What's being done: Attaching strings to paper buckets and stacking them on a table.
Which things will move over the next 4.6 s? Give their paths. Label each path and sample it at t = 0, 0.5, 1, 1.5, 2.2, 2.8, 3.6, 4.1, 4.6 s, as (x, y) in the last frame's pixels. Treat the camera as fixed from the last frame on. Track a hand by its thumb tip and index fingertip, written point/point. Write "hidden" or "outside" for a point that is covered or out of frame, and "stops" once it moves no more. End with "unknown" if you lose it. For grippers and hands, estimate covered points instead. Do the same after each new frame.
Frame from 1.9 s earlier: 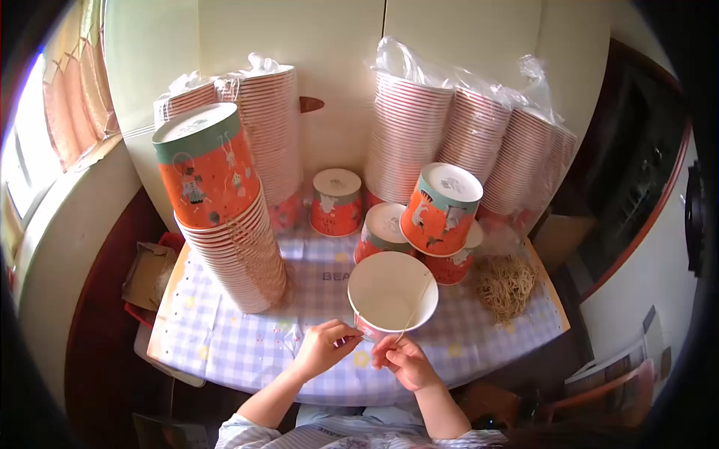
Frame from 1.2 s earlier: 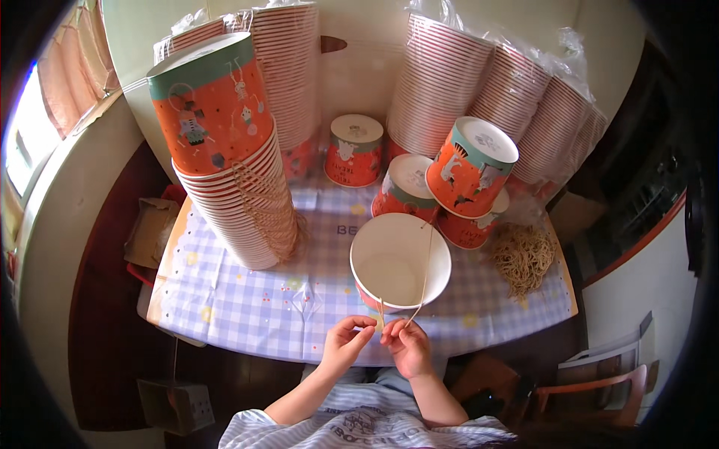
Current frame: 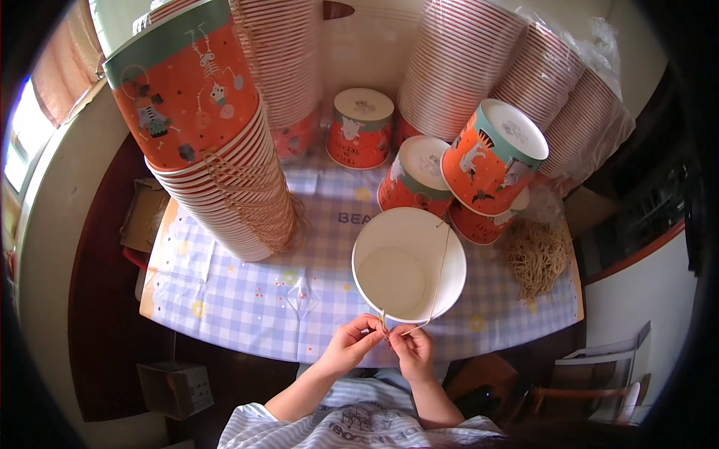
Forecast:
orange paper bucket: (408, 266) (410, 266) (417, 268) (413, 267) (417, 272) (417, 280) (409, 268) stops
piece of twine: (433, 303) (432, 304) (435, 307) (432, 306) (433, 307) (441, 312) (454, 296) stops
left hand: (380, 335)/(383, 332) (385, 337)/(386, 335) (368, 320)/(371, 316) (384, 341)/(386, 338) (371, 311)/(371, 313) (373, 328)/(378, 328) (389, 331)/(393, 324) stops
right hand: (392, 337)/(393, 335) (386, 340)/(390, 335) (388, 345)/(389, 344) (393, 343)/(394, 342) (391, 348)/(396, 351) (432, 336)/(450, 324) (395, 339)/(399, 339) stops

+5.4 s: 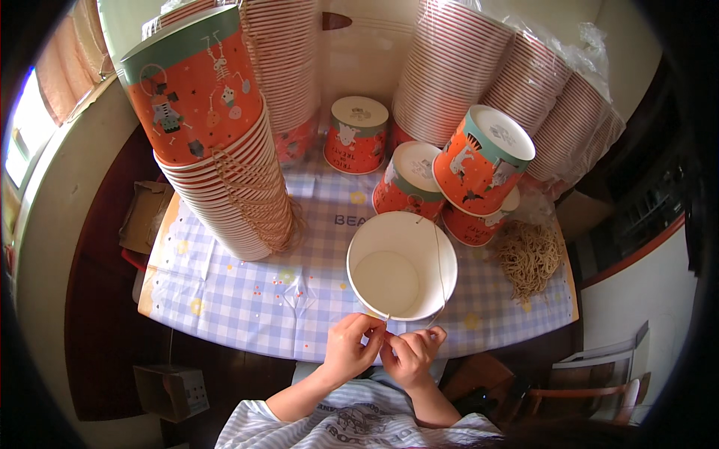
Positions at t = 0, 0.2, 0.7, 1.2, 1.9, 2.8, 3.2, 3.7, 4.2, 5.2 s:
orange paper bucket: (401, 266) (402, 266) (403, 266) (405, 266) (348, 279) (194, 26) (189, 57) (197, 78) (196, 82) (191, 83)
left hand: (381, 327)/(379, 326) (381, 325)/(380, 324) (378, 315)/(374, 319) (350, 294)/(356, 276) (235, 242)/(240, 218) (121, 40)/(148, 37) (162, 86)/(150, 61) (173, 100)/(160, 73) (172, 108)/(161, 77) (167, 183)/(152, 167)
right hand: (389, 340)/(388, 340) (387, 340)/(389, 342) (381, 344)/(383, 346) (423, 323)/(438, 305) (461, 271)/(478, 232) outside outside/(253, 21) (223, 94)/(250, 59) (219, 104)/(252, 71) (403, 165)/(412, 120)

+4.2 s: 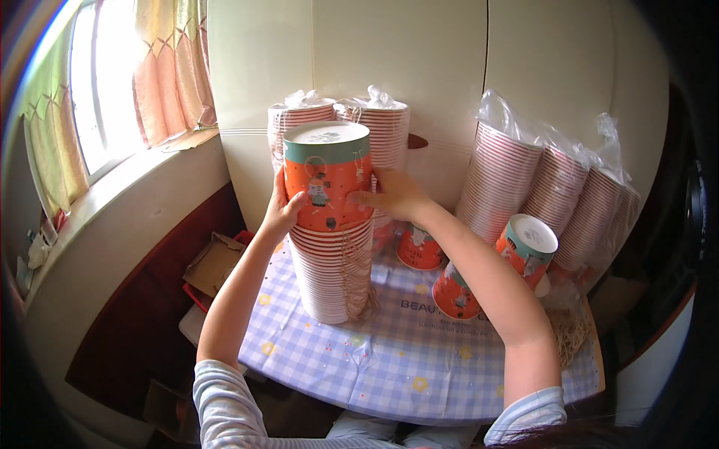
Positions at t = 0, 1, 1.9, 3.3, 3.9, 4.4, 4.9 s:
orange paper bucket: (524, 249) (524, 249) (469, 274) (423, 309) (410, 298) (398, 302) (402, 300)
left hand: (305, 191)/(290, 161) (280, 243)/(267, 227) (396, 317)/(389, 296) (386, 322)/(379, 305) (415, 351)/(416, 337) stops
right hand: (349, 201)/(365, 180) (461, 260)/(469, 228) (521, 270)/(521, 267) (434, 345)/(455, 307) (423, 346)/(433, 319) (425, 344)/(428, 332) (423, 345)/(426, 334)

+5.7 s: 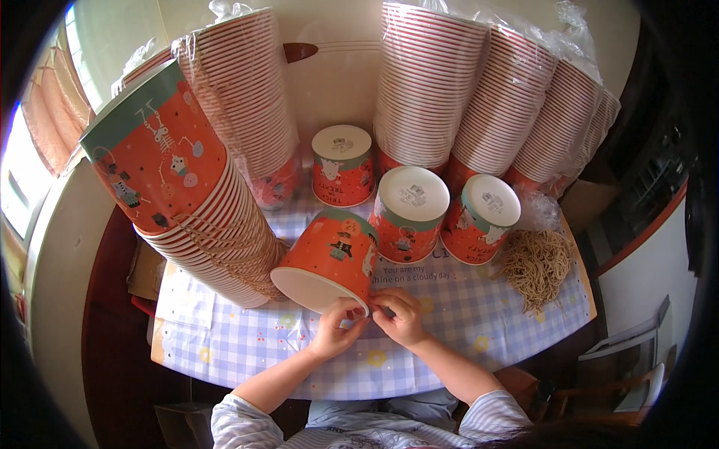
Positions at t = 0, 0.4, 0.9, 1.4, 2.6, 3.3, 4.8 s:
orange paper bucket: (329, 260) (335, 251) stops
left hand: (364, 319)/(361, 306) (355, 314)/(358, 301) (363, 317)/(369, 307) (339, 301)/(321, 274) (359, 314)/(358, 304) (357, 320)/(354, 306) (352, 311)/(347, 304)
right hand: (374, 305)/(375, 301) (385, 297)/(390, 296) (369, 306)/(389, 286) (372, 298)/(376, 292) (371, 309)/(380, 284) (368, 318)/(365, 304) (412, 277)/(413, 270)

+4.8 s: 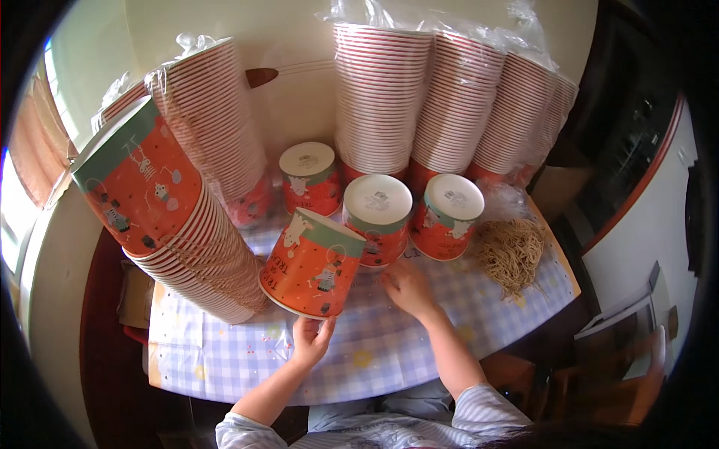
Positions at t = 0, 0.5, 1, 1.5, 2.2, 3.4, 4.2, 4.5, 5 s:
orange paper bucket: (312, 265) (314, 263) (314, 263) (314, 263) (313, 260) (314, 266) (319, 265) (314, 269) (289, 300)
piece of twine: hidden hidden hidden hidden (327, 303) (335, 307) (336, 313) stops
right hand: (386, 279)/(386, 272) (490, 262)/(484, 256) (481, 260)/(478, 257) (475, 262)/(474, 259) (334, 303)/(331, 295) (341, 309)/(344, 303) (340, 315)/(344, 306) (340, 316)/(342, 307) (339, 323)/(340, 302)

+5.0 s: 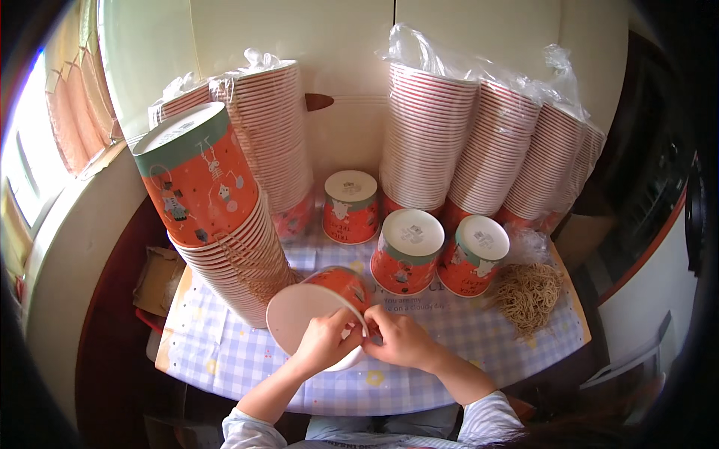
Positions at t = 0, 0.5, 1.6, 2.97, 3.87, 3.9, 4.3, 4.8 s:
orange paper bucket: (319, 312) (326, 295) (345, 292) (353, 296) (352, 296) (352, 296) (355, 296) (359, 300)
piece of twine: (364, 330) (376, 300) (385, 300) (398, 304) (391, 318) stops
left hand: (358, 329)/(357, 322) (372, 302)/(366, 299) (391, 309)/(388, 303) (397, 316)/(396, 318) (388, 313)/(388, 313) (387, 314)/(387, 313) (387, 313)/(382, 308) (386, 313)/(381, 307)
right hand: (362, 339)/(367, 320) (370, 307)/(369, 289) (388, 297)/(385, 296) (410, 303)/(401, 301) (399, 327)/(399, 320) (397, 329)/(398, 321) (393, 317)/(396, 309) (395, 319)/(398, 311)

